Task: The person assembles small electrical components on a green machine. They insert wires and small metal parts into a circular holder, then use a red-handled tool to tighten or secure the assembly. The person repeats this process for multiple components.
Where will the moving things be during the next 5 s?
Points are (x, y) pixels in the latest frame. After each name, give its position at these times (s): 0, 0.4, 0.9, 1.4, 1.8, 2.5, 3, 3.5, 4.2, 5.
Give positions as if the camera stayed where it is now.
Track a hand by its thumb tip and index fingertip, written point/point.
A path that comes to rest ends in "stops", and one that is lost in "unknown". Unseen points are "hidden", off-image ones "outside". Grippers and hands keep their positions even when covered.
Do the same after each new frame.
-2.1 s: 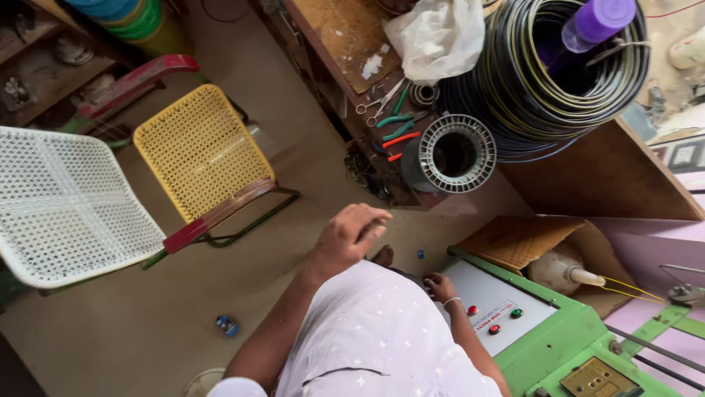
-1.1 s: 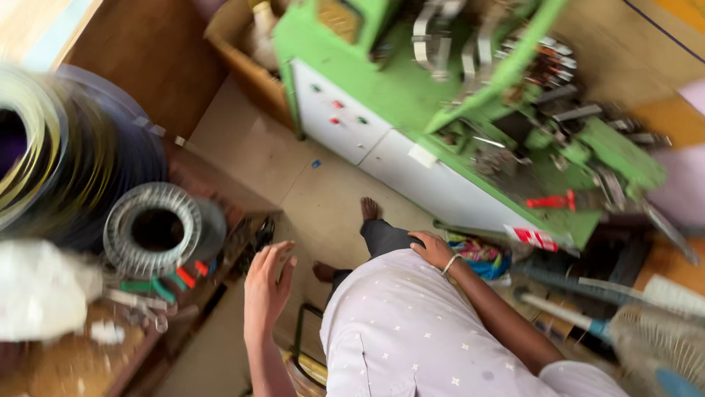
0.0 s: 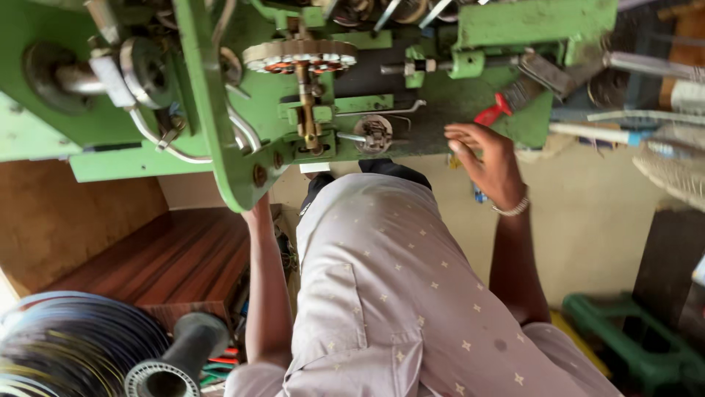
circular metal holder: (374, 133) (374, 133) (374, 133) (401, 155) (404, 161) (394, 163) (398, 160) (403, 152) stops
thin hex key: (401, 119) (401, 119) (434, 131) (434, 140) (427, 151) (417, 153) (421, 146) (467, 161) (438, 162) (415, 159)
left hand: (256, 167)/(261, 164) (383, 218)/(387, 203) (400, 163)/(404, 127) (401, 173)/(400, 145) (413, 177)/(413, 142) (402, 180)/(406, 148) (410, 177)/(410, 141) (406, 172)/(407, 142) stops
right hand: (454, 146)/(451, 128) (443, 140)/(452, 130) (443, 135)/(446, 121) (449, 146)/(444, 138) (440, 153)/(434, 145) (447, 156)/(428, 148) (432, 143)/(433, 144) (456, 163)/(450, 168) (438, 164)/(435, 172) (423, 172)/(422, 171)

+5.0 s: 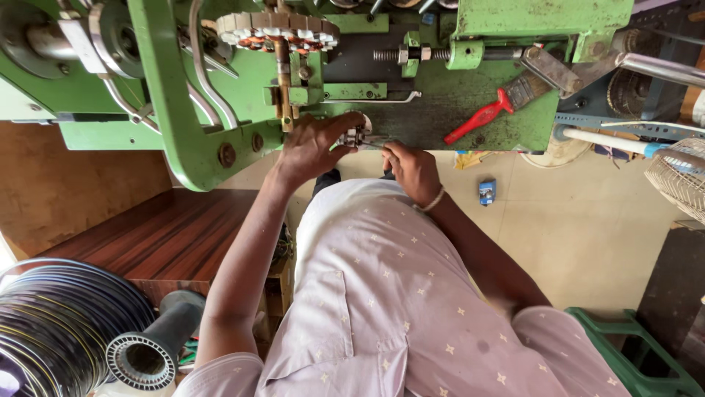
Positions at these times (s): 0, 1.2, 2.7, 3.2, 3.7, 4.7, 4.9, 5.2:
thin hex key: (377, 138) hidden (383, 104) stops
left hand: (354, 151)/(360, 121) (356, 148)/(350, 117) (366, 141)/(341, 120) (361, 148)/(346, 122) (361, 151)/(346, 120) (348, 147)/(361, 133) (331, 158)/(359, 137) (328, 153)/(358, 141)
right hand: (385, 152)/(385, 151) (366, 126)/(364, 118) (394, 129)/(393, 125) (371, 129)/(371, 128) (367, 130)/(368, 133) (377, 115)/(376, 107) (364, 128)/(363, 120) (361, 133)/(361, 126)

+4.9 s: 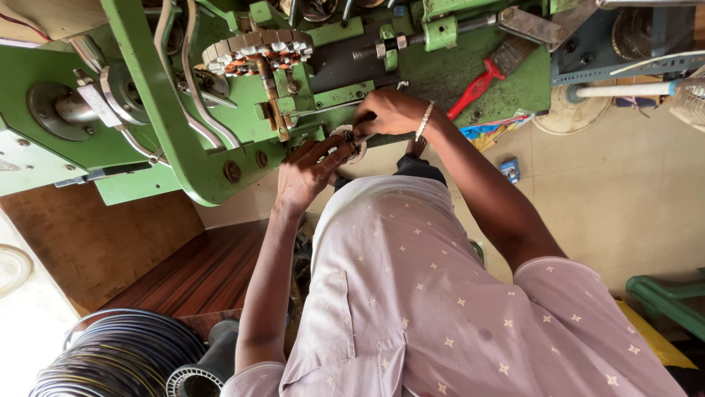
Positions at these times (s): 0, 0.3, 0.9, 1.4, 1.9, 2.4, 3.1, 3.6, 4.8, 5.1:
circular metal holder: (348, 143) (347, 148) (345, 133) (348, 137) (351, 136) (353, 134) (348, 136) (348, 135) (351, 128) (351, 128)
small metal screw: hidden hidden hidden hidden hidden hidden (410, 71) (451, 69) (392, 142) (391, 143)
left hand: (330, 169)/(351, 145) (327, 165)/(351, 148) (349, 150)/(343, 134) (349, 153)/(346, 137) (348, 155)/(351, 137) (349, 152)/(350, 135) (347, 154)/(348, 137) (343, 159)/(341, 136) (384, 147)/(381, 138) (383, 148)/(380, 142)
right hand: (357, 136)/(355, 129) (357, 141)/(356, 135) (366, 136)/(365, 133) (364, 136)/(366, 139) (369, 134)/(363, 122) (450, 60)/(458, 44) (414, 77)/(423, 67) (454, 73)/(460, 66) (410, 138)/(413, 132) (401, 147)/(408, 125)

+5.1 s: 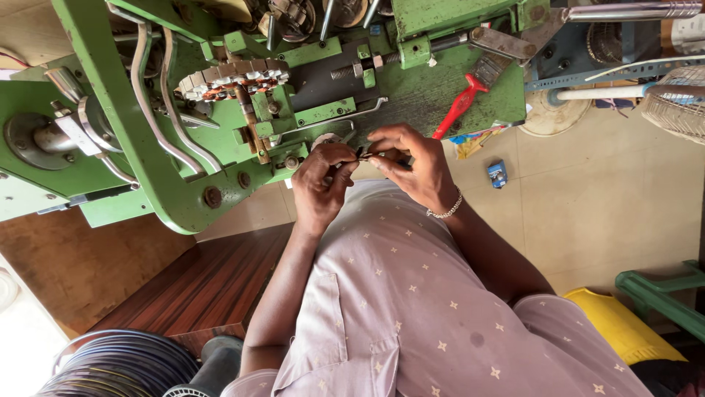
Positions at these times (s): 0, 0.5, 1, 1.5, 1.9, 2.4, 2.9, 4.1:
circular metal holder: (326, 141) (326, 141) (326, 141) (326, 141) (326, 141) (326, 141) (326, 141) (350, 146)
small metal screw: (362, 157) (357, 159) (350, 156) (354, 152) (346, 150) (349, 159) (343, 155) (357, 158)
left hand: (355, 162)/(352, 156) (349, 163)/(342, 157) (340, 161)/(306, 138) (350, 157)/(324, 130) (343, 159)/(339, 147) (343, 161)/(343, 153) (343, 163)/(343, 159) (348, 163)/(347, 145)
right hand: (374, 160)/(378, 138) (364, 164)/(367, 149) (362, 168)/(361, 148) (361, 153)/(365, 145) (354, 155)/(354, 148) (355, 163)/(357, 153) (351, 165)/(350, 144) (361, 162)/(367, 159)

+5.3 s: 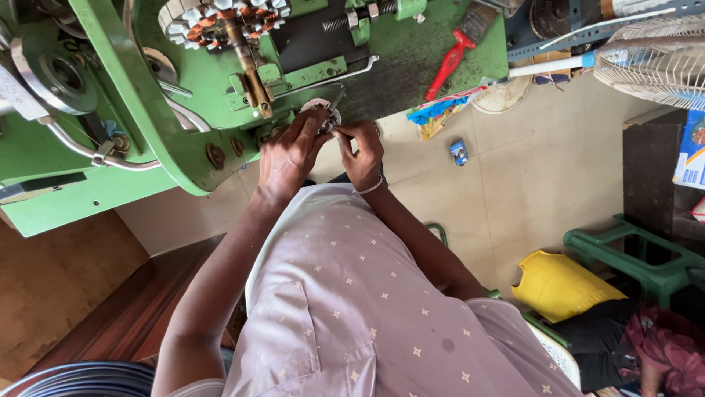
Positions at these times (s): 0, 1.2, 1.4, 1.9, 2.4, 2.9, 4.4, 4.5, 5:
left hand: (328, 138)/(320, 114) (325, 139)/(320, 116) (323, 141)/(322, 117) (324, 145)/(321, 120) (337, 146)/(320, 118) (332, 144)/(319, 121) (336, 140)/(326, 114) (334, 139)/(326, 114) (324, 158)/(320, 123)

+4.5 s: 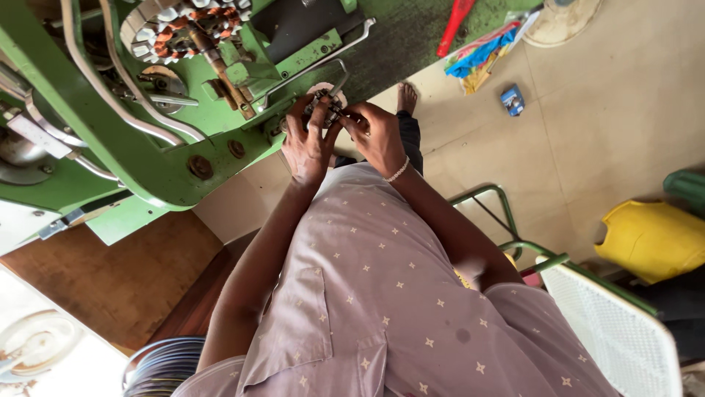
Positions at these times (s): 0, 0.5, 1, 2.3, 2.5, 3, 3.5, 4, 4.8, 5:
circular metal holder: (326, 103) (321, 110) (311, 110) (334, 101) (333, 96) (333, 94) (329, 94) (328, 94) (322, 97) (318, 97)
small metal screw: (339, 114) (347, 119) (337, 141) (351, 111) (350, 107) (348, 104) (346, 102) (346, 100) hidden hidden
left hand: (341, 122)/(324, 99) (329, 145)/(313, 112) (333, 145)/(330, 133) (323, 119)/(338, 96) (324, 116)/(331, 98) (333, 114)/(333, 96) (334, 114)/(332, 95) (333, 114)/(329, 93) (326, 116)/(323, 94) (323, 116)/(319, 95)
right hand: (344, 120)/(346, 112) (351, 118)/(348, 115) (347, 147)/(341, 138) (355, 115)/(360, 109) (355, 114)/(359, 107) (352, 110)/(355, 103) (348, 108)/(355, 104) (347, 103)/(353, 100) outside outside

